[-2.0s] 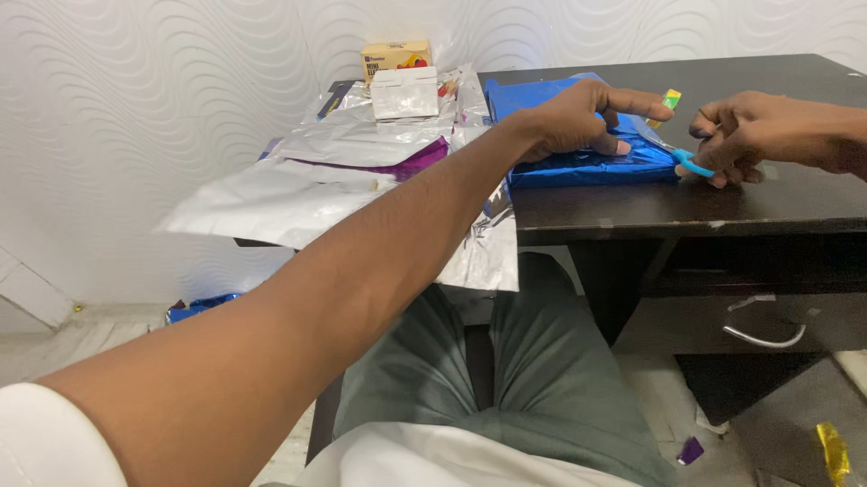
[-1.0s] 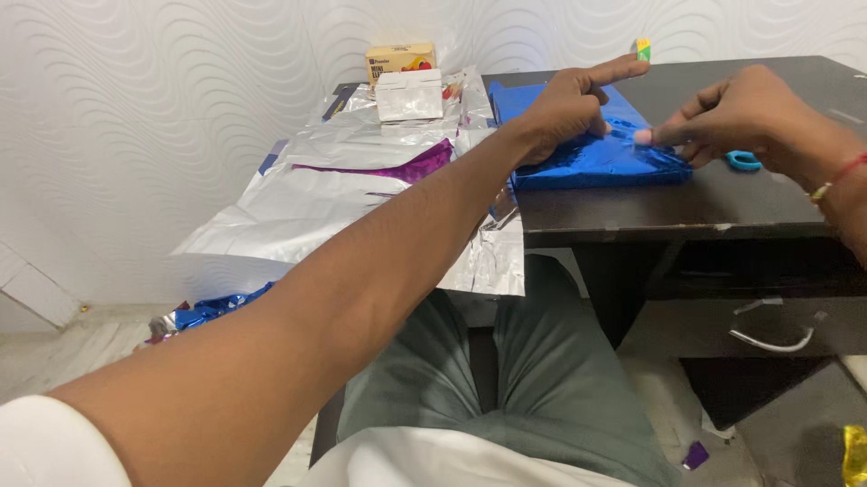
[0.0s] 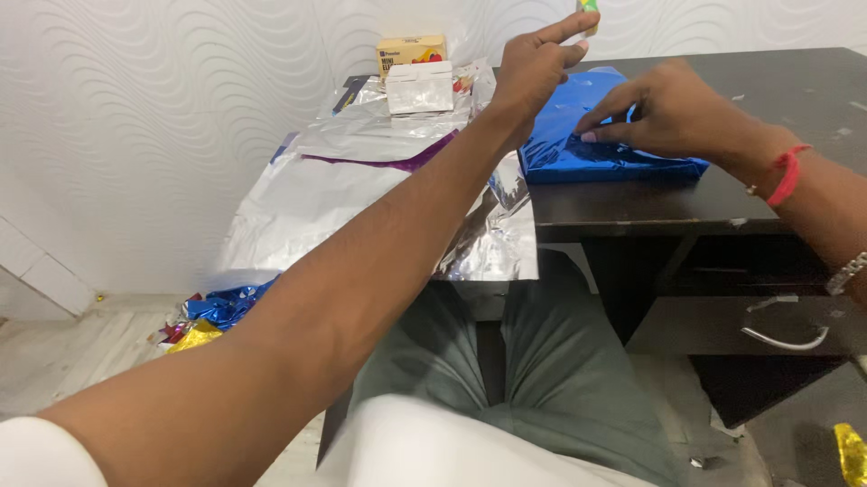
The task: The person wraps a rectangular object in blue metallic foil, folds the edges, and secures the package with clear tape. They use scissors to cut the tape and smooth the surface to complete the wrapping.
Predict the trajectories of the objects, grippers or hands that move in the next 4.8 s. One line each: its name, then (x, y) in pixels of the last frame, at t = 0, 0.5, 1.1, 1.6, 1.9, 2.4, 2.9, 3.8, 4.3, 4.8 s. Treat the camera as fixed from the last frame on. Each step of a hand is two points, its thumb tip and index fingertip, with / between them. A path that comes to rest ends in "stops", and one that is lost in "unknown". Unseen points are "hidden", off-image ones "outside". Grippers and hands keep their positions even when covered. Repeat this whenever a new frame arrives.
small tape roll with yellow-green core: (588, 12) (583, 55) (586, 49) (590, 46) (595, 47) (598, 45) (590, 52) stops
left hand: (582, 51)/(593, 17) (588, 79)/(596, 46) (587, 77)/(592, 42) (591, 77)/(594, 39) (590, 79)/(597, 41) (578, 60)/(585, 47) (581, 65)/(567, 50) (585, 61)/(577, 35) (590, 66)/(578, 37) (575, 57)/(584, 58)
right hand: (592, 142)/(584, 128) (598, 124)/(600, 101) (601, 80)/(599, 69) (609, 73)/(610, 67) (610, 71)/(611, 55) (611, 67)/(615, 42) (619, 54)/(615, 44) (614, 59)/(599, 60) (606, 65)/(596, 60) (598, 64)/(609, 56)

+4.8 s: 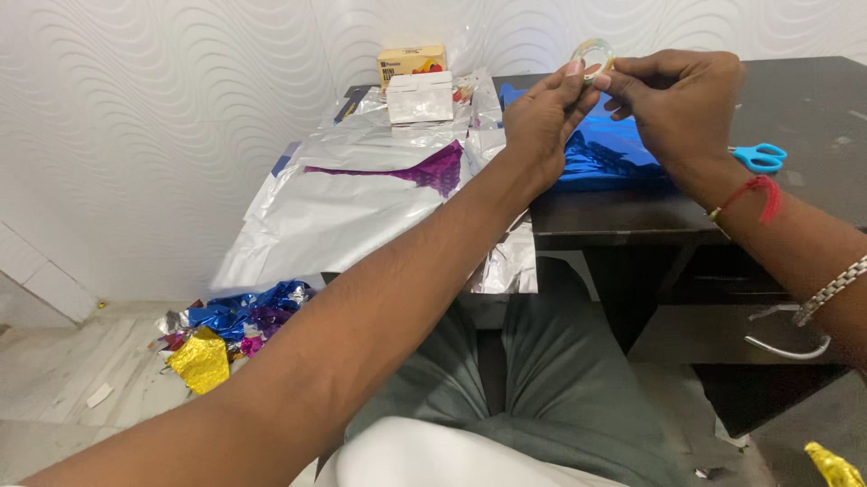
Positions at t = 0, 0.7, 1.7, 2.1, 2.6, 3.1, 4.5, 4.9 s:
right hand: (601, 73)/(611, 64) (612, 64)/(616, 53) (616, 64)/(617, 58) (613, 66)/(615, 53) (615, 63)/(614, 61) (611, 64)/(615, 60) (626, 42)/(623, 42) (624, 55)/(630, 47)

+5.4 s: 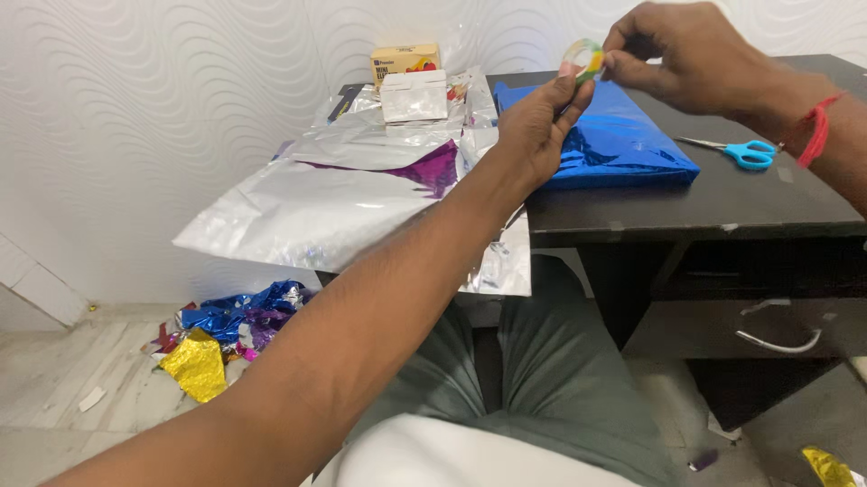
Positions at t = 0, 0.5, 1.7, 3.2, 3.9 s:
left hand: (570, 69)/(580, 77) (570, 68)/(582, 77) (575, 69)/(583, 77) (569, 70)/(580, 75) (563, 57)/(562, 66)
right hand: (611, 67)/(617, 55) (615, 49)/(616, 47) (615, 50)/(621, 55) (608, 64)/(616, 52) (603, 75)/(599, 88)

